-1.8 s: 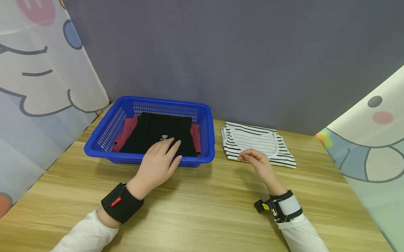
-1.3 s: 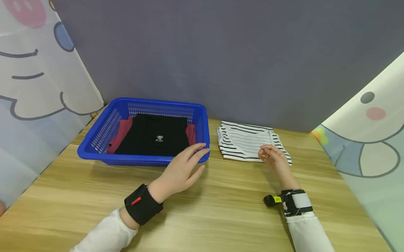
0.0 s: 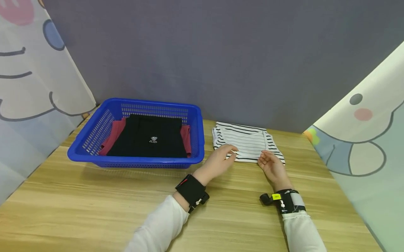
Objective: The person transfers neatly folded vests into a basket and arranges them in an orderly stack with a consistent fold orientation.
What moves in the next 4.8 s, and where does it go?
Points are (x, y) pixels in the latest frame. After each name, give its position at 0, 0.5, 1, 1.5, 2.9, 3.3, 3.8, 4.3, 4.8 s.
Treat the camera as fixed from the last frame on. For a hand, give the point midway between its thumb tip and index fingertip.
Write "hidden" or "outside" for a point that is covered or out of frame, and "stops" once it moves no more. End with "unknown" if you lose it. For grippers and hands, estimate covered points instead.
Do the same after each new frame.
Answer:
folded white vest with black stripes: (246, 143) (246, 143) (246, 143) (246, 143) (244, 142) (244, 143) (246, 146) (245, 149) (245, 152)
left hand: (238, 154) (222, 144) (214, 140) (214, 140) (218, 138) (220, 138) (222, 138) (219, 138) (222, 144)
right hand: (267, 154) (267, 155) (273, 146) (281, 142) (270, 148) (270, 148) (267, 146) (264, 155) (266, 154)

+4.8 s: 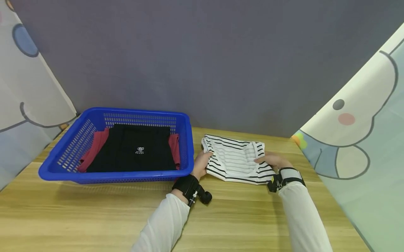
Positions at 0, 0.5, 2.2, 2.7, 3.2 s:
folded white vest with black stripes: (237, 160) (238, 163) (248, 162) (240, 162) (212, 167)
left hand: (213, 151) (211, 156) (225, 148) (214, 145) (180, 153)
right hand: (258, 160) (260, 164) (268, 165) unknown

